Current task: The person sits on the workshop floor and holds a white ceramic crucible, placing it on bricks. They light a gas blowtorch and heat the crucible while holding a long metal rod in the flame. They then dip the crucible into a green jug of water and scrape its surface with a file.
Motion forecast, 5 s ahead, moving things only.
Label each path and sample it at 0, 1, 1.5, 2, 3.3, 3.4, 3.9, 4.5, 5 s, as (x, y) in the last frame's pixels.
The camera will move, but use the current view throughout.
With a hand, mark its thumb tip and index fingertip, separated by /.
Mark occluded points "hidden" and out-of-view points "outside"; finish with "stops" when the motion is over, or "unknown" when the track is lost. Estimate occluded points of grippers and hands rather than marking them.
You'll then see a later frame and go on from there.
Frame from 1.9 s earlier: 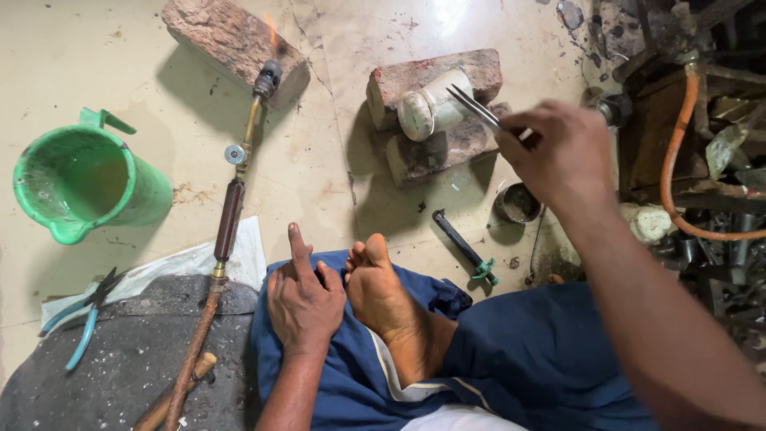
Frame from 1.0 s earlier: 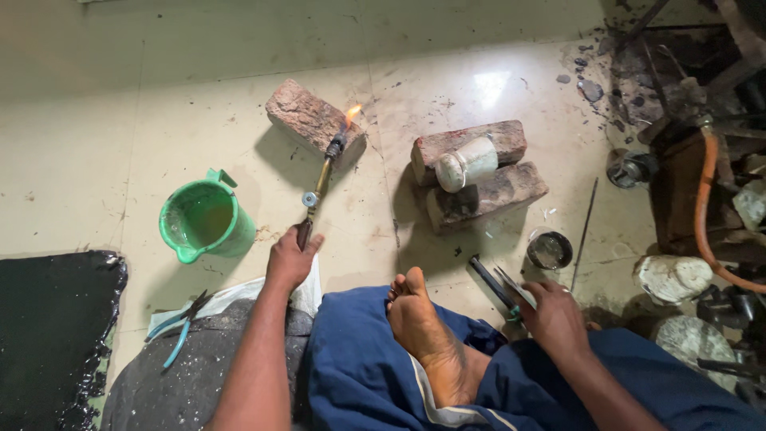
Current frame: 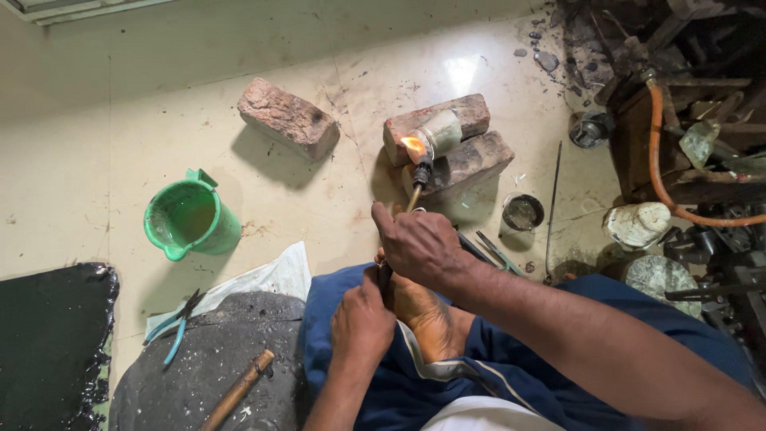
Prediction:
brass gas blowtorch: (402, 226) (384, 212) (383, 207) (368, 196) (353, 192) (352, 190) (351, 167) (360, 166) (358, 166)
left hand: (386, 288)/(376, 273) (365, 281)/(360, 264) (362, 280)/(359, 264) (357, 260)/(353, 242) (348, 246)/(333, 223) (347, 246)/(332, 221) (344, 242)/(328, 213) (341, 250)/(330, 217) (340, 251)/(329, 215)
right hand: (379, 248)/(391, 216) (367, 236)/(375, 221) (361, 238)/(371, 220) (357, 222)/(374, 204) (375, 216)/(380, 178) (366, 215)/(371, 175) (343, 193)/(352, 162) (346, 181)/(356, 174) (341, 182)/(351, 168)

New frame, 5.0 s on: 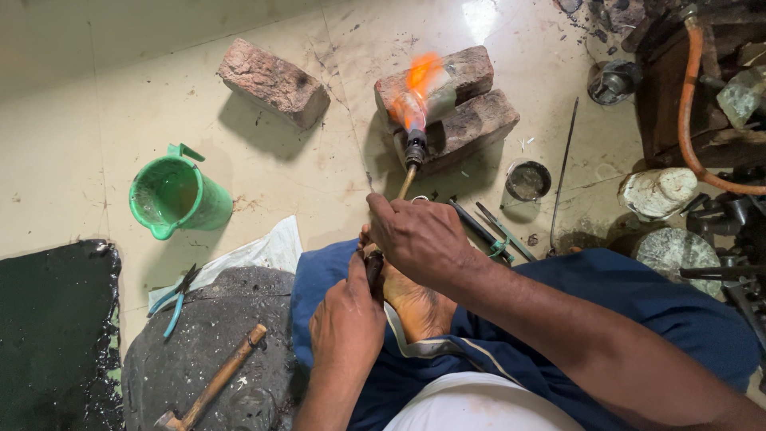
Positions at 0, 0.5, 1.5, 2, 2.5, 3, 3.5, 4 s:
brass gas blowtorch: (389, 220) (390, 222) (391, 228) (387, 234) (386, 239) (377, 241) (363, 259) (364, 262)
long thin metal rod: (563, 172) (563, 172) (563, 172) (563, 172) (563, 172) (563, 172) (558, 192) (563, 193)
left hand: (368, 294)/(355, 252) (371, 291)/(355, 254) (370, 295)/(355, 258) (368, 309)/(352, 265) (367, 313)/(352, 272) (369, 303)/(348, 265) (354, 315)/(339, 282) (356, 317)/(339, 287)
right hand: (368, 227)/(379, 208) (366, 224)/(387, 213) (368, 235)/(389, 222) (363, 243)/(386, 228) (366, 247)/(379, 220) (426, 218)/(440, 180) (537, 232)/(559, 206) (559, 233)/(575, 221)

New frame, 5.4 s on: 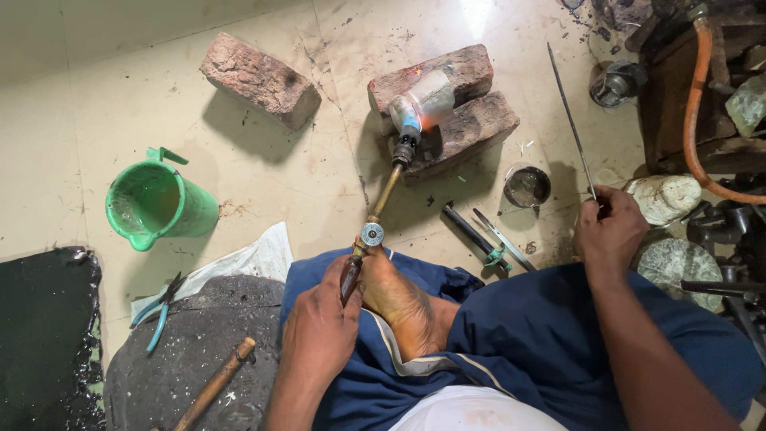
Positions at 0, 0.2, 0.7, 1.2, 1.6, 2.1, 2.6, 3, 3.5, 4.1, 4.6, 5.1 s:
brass gas blowtorch: (367, 231) (367, 232) (368, 231) (367, 231) (367, 227) (365, 221) (363, 220) (361, 221) (360, 221) (354, 208) (361, 195) (361, 185)
long thin metal rod: (574, 134) (557, 134) (509, 155) (494, 157) (484, 152) (485, 144) (480, 140) (481, 141) (479, 140) (485, 109) (480, 105) (477, 107)
left hand: (359, 287)/(343, 256) (358, 288)/(342, 257) (356, 287)/(341, 258) (357, 286)/(340, 255) (357, 284)/(340, 251) (353, 278)/(337, 246) (351, 275)/(336, 246) (349, 278)/(333, 247) (350, 278)/(332, 246) (347, 261)/(327, 233) (349, 248)/(335, 222) (348, 241)/(333, 211)
right hand: (595, 198)/(596, 190) (586, 202)/(591, 193) (551, 220)/(556, 203) (542, 222)/(541, 200) (536, 220)/(531, 196) (540, 211)/(537, 188) (536, 208)/(532, 186) (535, 207)/(533, 186) (535, 204)/(531, 183) (545, 168)/(538, 148) (545, 165)/(537, 143) (541, 167)/(531, 144)

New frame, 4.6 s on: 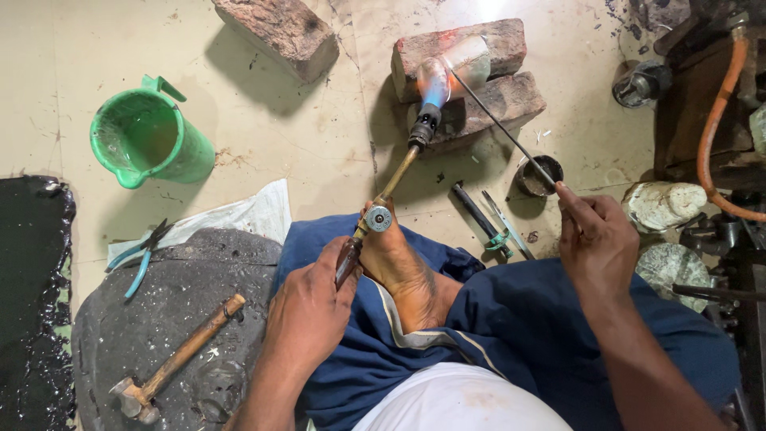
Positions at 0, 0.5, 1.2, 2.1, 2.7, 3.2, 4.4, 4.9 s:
brass gas blowtorch: (373, 213) (374, 203) (373, 198) (372, 193) (368, 195) (375, 187) (382, 152) (381, 151)
long thin metal rod: (507, 133) (504, 134) (499, 128) (502, 127) (499, 127) (502, 118) (506, 102) (506, 98)
left hand: (356, 269)/(342, 237) (356, 262)/(342, 226) (355, 256)/(341, 222) (353, 251)/(338, 217) (352, 253)/(336, 217) (357, 244)/(347, 213) (364, 208)/(355, 179) (364, 210)/(353, 176)
right hand: (564, 205)/(560, 183) (558, 205)/(553, 182) (555, 203)/(550, 178) (552, 197)/(548, 172) (551, 198)/(549, 175) (555, 189)/(550, 167) (557, 170)/(552, 146) (556, 165)/(553, 142)

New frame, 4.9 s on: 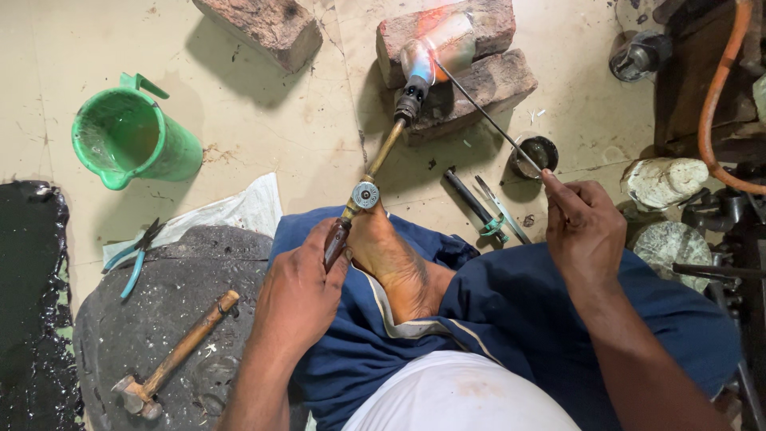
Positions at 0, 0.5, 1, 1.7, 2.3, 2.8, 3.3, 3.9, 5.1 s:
long thin metal rod: (493, 123) (495, 120) (489, 118) (483, 114) (490, 112) (481, 110) stops
left hand: (346, 257)/(333, 219) (345, 253)/(334, 219) (337, 246)/(323, 217) stops
right hand: (549, 193)/(545, 171) (551, 190)/(548, 170) (545, 189)/(541, 167) (540, 185)/(534, 162) (542, 183)/(538, 161) (535, 181)/(531, 159) stops

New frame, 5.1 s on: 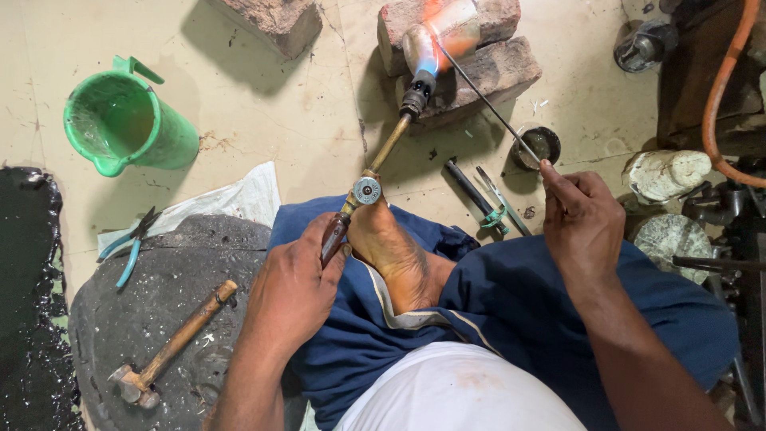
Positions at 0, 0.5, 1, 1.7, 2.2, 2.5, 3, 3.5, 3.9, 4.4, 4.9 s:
brass gas blowtorch: (363, 187) (360, 186) (356, 175) (358, 167) (363, 168) (363, 168) (362, 169) (361, 168) (362, 168) stops
left hand: (342, 250)/(333, 215) (342, 247)/(328, 215) (340, 237)/(328, 206) (343, 230)/(330, 198) (346, 230)/(334, 197) (347, 232)/(335, 197) (343, 230)/(333, 198) (344, 229)/(333, 197) (344, 229)/(334, 197) (343, 223)/(330, 190) (345, 222)/(333, 190)
right hand: (549, 186)/(542, 162) (551, 185)/(546, 162) (550, 175)/(545, 153) (552, 173)/(546, 150) (554, 172)/(548, 149) (552, 173)/(548, 150) (551, 171)/(547, 150) (545, 172)/(543, 151) (548, 172)/(544, 151) (542, 168)/(539, 148) (545, 165)/(542, 144)

